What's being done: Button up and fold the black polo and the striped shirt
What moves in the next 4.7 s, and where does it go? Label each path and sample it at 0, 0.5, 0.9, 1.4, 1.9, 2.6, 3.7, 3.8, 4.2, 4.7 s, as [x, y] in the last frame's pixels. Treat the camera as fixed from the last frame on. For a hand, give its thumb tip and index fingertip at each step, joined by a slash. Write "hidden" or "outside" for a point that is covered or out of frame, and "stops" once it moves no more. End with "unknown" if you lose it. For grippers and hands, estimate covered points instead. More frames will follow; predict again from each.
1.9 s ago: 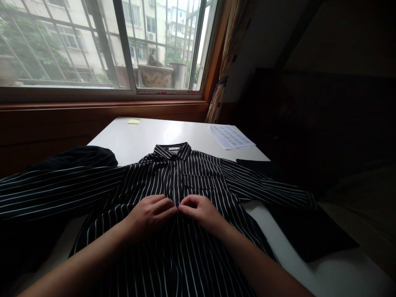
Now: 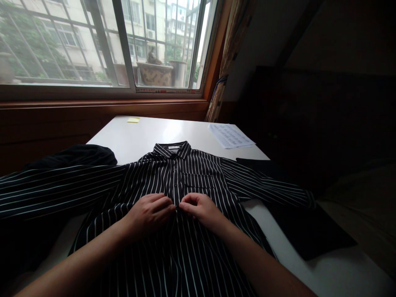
left hand: [172, 211]/[175, 210] [171, 212]/[175, 210] [172, 214]/[180, 210] [171, 206]/[173, 205] [169, 207]/[175, 192] [168, 216]/[179, 214] [168, 217]/[182, 215] [168, 217]/[181, 217] [169, 217]/[184, 213] [167, 217]/[185, 213]
right hand: [179, 205]/[180, 207] [180, 204]/[181, 207] [181, 204]/[181, 206] [183, 201]/[182, 202] [184, 224]/[180, 194] [191, 229]/[185, 191] unknown

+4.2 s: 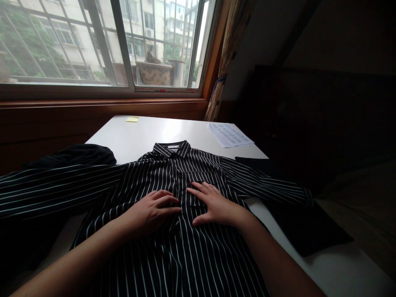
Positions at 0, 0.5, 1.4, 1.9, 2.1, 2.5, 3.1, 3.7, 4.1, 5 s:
left hand: [168, 215]/[183, 211] [167, 216]/[185, 212] [168, 212]/[179, 209] [167, 216]/[183, 211] [167, 218]/[184, 215] [167, 211]/[183, 200] [170, 213]/[176, 191] [169, 215]/[183, 205] [168, 215]/[183, 209] [169, 220]/[185, 215]

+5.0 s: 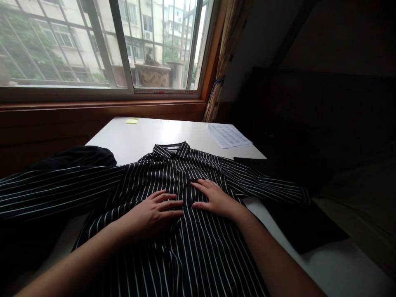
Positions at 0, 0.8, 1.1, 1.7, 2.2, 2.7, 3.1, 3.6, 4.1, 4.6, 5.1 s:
right hand: [194, 206]/[192, 184] [196, 206]/[196, 202] [202, 185]/[198, 178] unknown

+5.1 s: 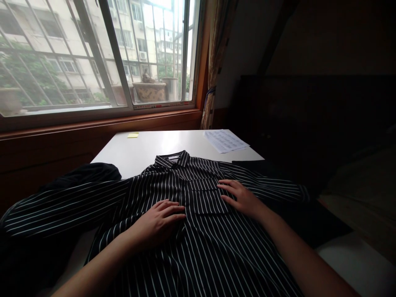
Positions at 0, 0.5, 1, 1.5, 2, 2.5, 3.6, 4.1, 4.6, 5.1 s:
black shirt with white stripes: [187, 214] [186, 215] [186, 215] [187, 215] [184, 214] [180, 204] [182, 203] [184, 207] stops
left hand: [176, 225]/[188, 218] [175, 226]/[188, 218] [176, 224]/[188, 218] [176, 225]/[188, 218] [164, 207]/[169, 203] [165, 203]/[168, 191] [186, 273]/[192, 257] outside unknown
right hand: [224, 196]/[217, 186] [198, 213]/[190, 198] [208, 203]/[200, 195] [222, 205]/[213, 197] [201, 205]/[194, 194] [196, 196]/[191, 184] [195, 182]/[191, 175] stops

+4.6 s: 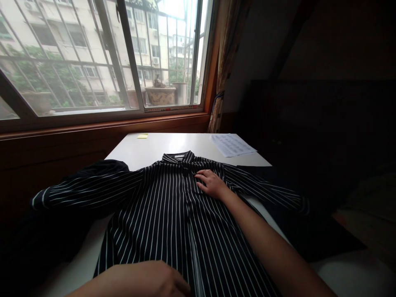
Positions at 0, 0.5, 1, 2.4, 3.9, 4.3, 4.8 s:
right hand: [198, 183]/[195, 177] [200, 183]/[194, 179] [198, 195]/[198, 197] [195, 225]/[195, 227] [193, 215]/[192, 220] stops

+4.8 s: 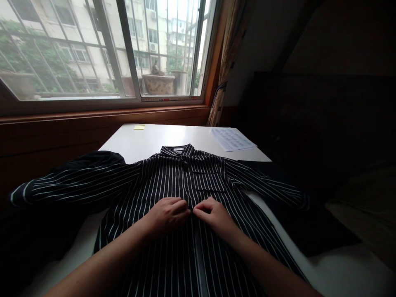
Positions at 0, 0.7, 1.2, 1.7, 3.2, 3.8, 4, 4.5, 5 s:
left hand: [189, 215]/[186, 216] [189, 214]/[187, 215] [188, 213]/[191, 210] [189, 213]/[186, 215] [189, 217]/[186, 219] stops

